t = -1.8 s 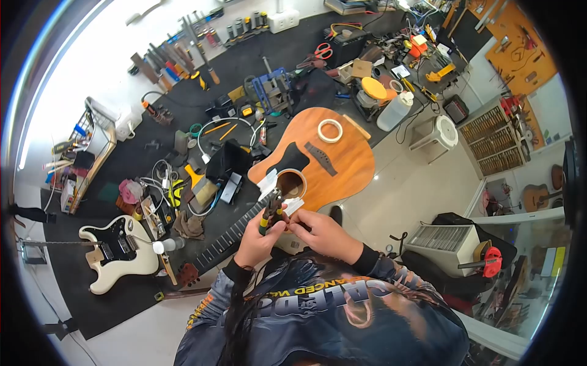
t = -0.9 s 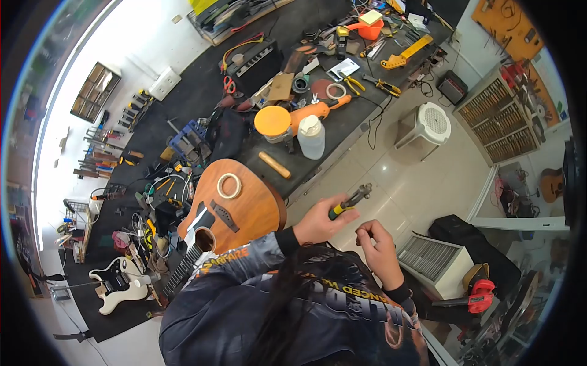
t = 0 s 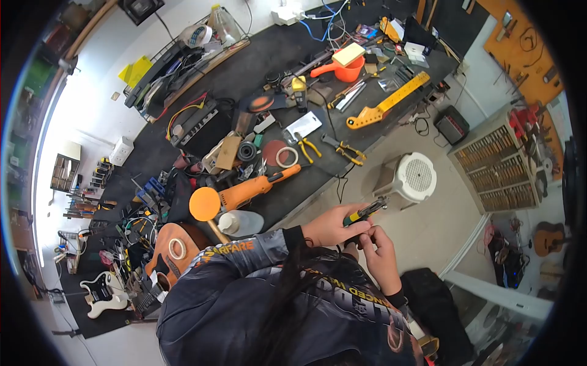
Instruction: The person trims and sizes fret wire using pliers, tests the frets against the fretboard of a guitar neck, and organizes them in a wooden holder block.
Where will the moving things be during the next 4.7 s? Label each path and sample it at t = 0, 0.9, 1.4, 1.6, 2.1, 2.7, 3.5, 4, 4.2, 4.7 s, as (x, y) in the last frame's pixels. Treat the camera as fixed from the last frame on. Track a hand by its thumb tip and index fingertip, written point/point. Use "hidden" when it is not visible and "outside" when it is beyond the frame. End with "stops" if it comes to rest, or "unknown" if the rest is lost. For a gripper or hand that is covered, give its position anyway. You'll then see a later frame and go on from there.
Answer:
yellow and green handled fret cutting pliers: (366, 211) (427, 162) (388, 153) (380, 164) (330, 226) (278, 283) (291, 277) (310, 258) (311, 270) (315, 328)
left hand: (368, 226)/(373, 209) (437, 175)/(426, 160) (402, 166)/(392, 152) (397, 175)/(385, 161) (348, 234)/(338, 215) (293, 291)/(284, 274) (307, 287)/(300, 272) (326, 272)/(317, 254) (325, 283)/(313, 264) (335, 324)/(314, 322)
right hand: (362, 236)/(363, 239) (433, 172)/(433, 173) (402, 171)/(403, 170) (395, 177)/(396, 177) (350, 234)/(354, 229) (298, 294)/(302, 288) (310, 281)/(315, 279) (327, 270)/(332, 268) (326, 274)/(329, 273) (331, 317)/(331, 313)

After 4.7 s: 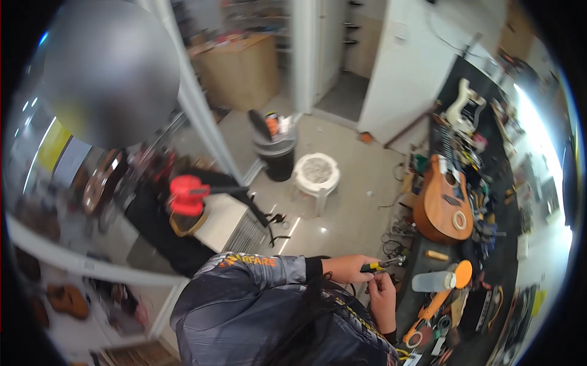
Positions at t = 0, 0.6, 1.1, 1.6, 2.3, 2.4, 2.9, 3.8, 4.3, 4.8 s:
yellow and green handled fret cutting pliers: (382, 265) (265, 285) (203, 291) (197, 290) (287, 270) (314, 257) (384, 234) (435, 245) (464, 280) (469, 298)
left hand: (370, 280)/(382, 267) (271, 305)/(273, 299) (204, 308)/(209, 297) (195, 304)/(203, 297) (282, 286)/(294, 278) (308, 273)/(320, 265) (378, 246)/(386, 244) (429, 255)/(427, 253) (458, 292)/(457, 289) (464, 306)/(463, 304)
right hand: (371, 280)/(371, 282) (271, 303)/(274, 302) (210, 304)/(214, 305) (196, 304)/(200, 305) (282, 289)/(287, 289) (310, 278)/(314, 277) (378, 249)/(380, 253) (432, 311)/(432, 312) (456, 331)/(463, 331) (446, 351)/(447, 351)

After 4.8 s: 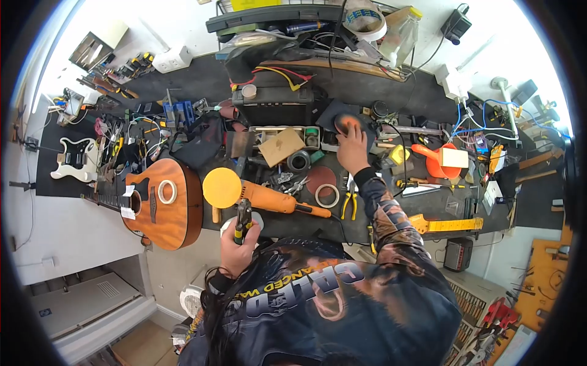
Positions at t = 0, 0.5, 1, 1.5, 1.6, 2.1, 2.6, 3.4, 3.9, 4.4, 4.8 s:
yellow and green handled fret cutting pliers: (243, 220) (244, 214) (253, 216) (251, 216) (250, 217) (246, 224) (240, 231) (243, 233) (230, 241) (196, 253) (152, 278)
dark square board with orange-centered disc: (347, 124) (315, 138) (246, 141) (246, 141) (246, 141) (226, 131) (226, 148) stops
black round plastic cup: (298, 161) (298, 161) (298, 161) hidden hidden hidden (293, 157) (272, 136) (189, 153) (189, 153) hidden
left hand: (257, 227)/(255, 225) (260, 223)/(258, 221) (267, 225)/(265, 222) (263, 227)/(261, 225) (262, 228)/(260, 226) (257, 233)/(256, 230) (252, 239)/(251, 236) (254, 242)/(253, 238) (240, 250)/(240, 246) (202, 262)/(204, 256) (158, 287)/(160, 280)
right hand: (341, 143)/(342, 136) (333, 158)/(327, 146) (315, 172)/(311, 157) (279, 151)/(277, 146) (276, 146)/(276, 142) (259, 148)/(242, 133) (286, 159)/(281, 137) (273, 128)/(264, 137) (226, 144)/(222, 144) (242, 167)/(237, 166) (155, 228)/(151, 225)

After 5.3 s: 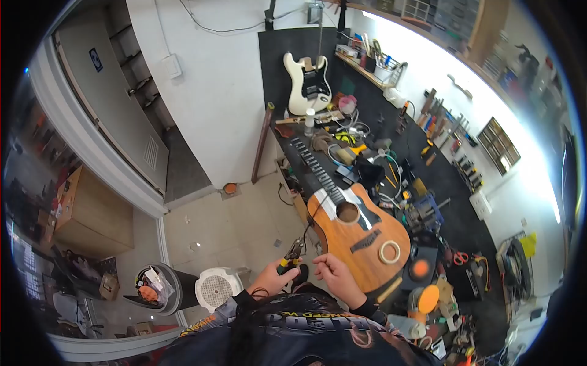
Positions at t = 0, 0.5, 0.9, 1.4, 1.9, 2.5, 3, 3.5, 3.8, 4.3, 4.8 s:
yellow and green handled fret cutting pliers: (291, 257) (319, 198) (326, 178) (271, 137) (271, 133) (273, 123) (264, 121) (269, 112) (269, 109) (273, 107) (303, 125)
wooden fret holder block with holes: hidden hidden hidden (335, 94) (335, 94) (335, 94) (335, 94) (338, 95) (339, 96) (337, 72) (307, 138)
thin piece of fret wire: hidden hidden hidden (271, 142) (267, 137) (272, 127) hidden hidden hidden hidden hidden
left hand: (297, 271)/(299, 262) (323, 209)/(324, 206) (322, 189)/(330, 184) (267, 145)/(276, 145) (263, 139)/(273, 139) (266, 129)/(277, 131) (264, 124)/(269, 125) (274, 113)/(270, 118) (274, 110)/(270, 114) (275, 110)/(274, 113) (300, 135)/(306, 141)
right hand: (320, 264)/(315, 263) (334, 209)/(329, 208) (330, 192)/(328, 189) (265, 146)/(270, 144) (262, 140)/(268, 136) (271, 134)/(273, 127) (332, 102)/(335, 101) (335, 99)/(339, 98) (338, 97)/(344, 96) (343, 85)/(345, 79) (300, 168)/(305, 158)

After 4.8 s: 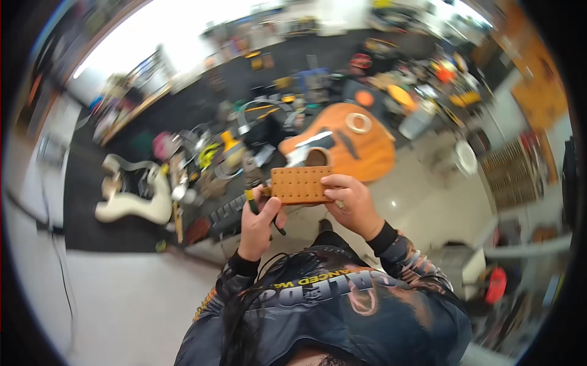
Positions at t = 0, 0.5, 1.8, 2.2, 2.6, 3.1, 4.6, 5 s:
yellow and green handled fret cutting pliers: (252, 194) (433, 147) (496, 111) (485, 95) (480, 94) (466, 125) hidden (455, 134)
wooden fret holder block with holes: (302, 185) (460, 162) (507, 120) (497, 98) (490, 96) (485, 112) (486, 105) (484, 114)
left hand: (274, 198)/(278, 191) (443, 161)/(437, 155) (502, 119)/(498, 118) (491, 102)/(487, 101) (485, 99)/(481, 97) (469, 127)/(464, 127) (458, 143)/(452, 142) (459, 137)/(454, 136)
right hand: (326, 199)/(328, 190) (453, 178)/(460, 159) (535, 115)/(536, 108) (498, 101)/(497, 96) (491, 100)/(488, 99) (478, 111)/(479, 113) (482, 106)/(480, 98) (480, 110)/(478, 112)

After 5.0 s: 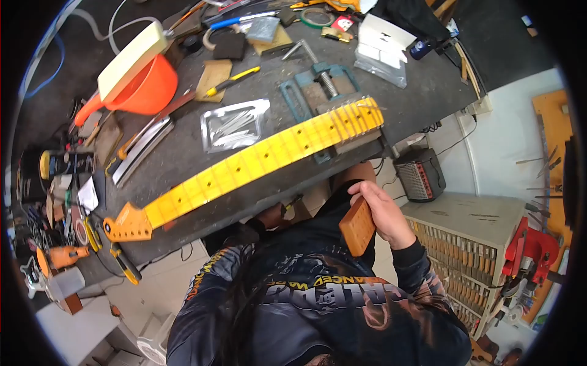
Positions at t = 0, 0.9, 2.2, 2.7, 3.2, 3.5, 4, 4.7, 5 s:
yellow and green handled fret cutting pliers: (290, 207) (226, 264) (236, 256) (230, 233) (246, 224) (248, 221) (247, 221) (246, 233) (242, 277)
wooden fret holder block with holes: (358, 226) (281, 266) (263, 221) (248, 203) (251, 200) (251, 199) (249, 198) (250, 199) (248, 209)
left hand: (289, 224)/(283, 213) (255, 279)/(248, 266) (255, 253)/(228, 245) (240, 230)/(220, 222) (241, 235)/(225, 219) (241, 235)/(226, 216) (240, 234)/(226, 215) (239, 238)/(227, 221) (255, 248)/(241, 244)
right hand: (363, 185)/(352, 190) (296, 261)/(291, 251) (277, 225)/(269, 215) (316, 212)/(312, 208) (395, 107)/(390, 98) (387, 107)/(380, 99) (384, 109)/(381, 105) (384, 109)/(380, 109) (393, 146)/(390, 148)

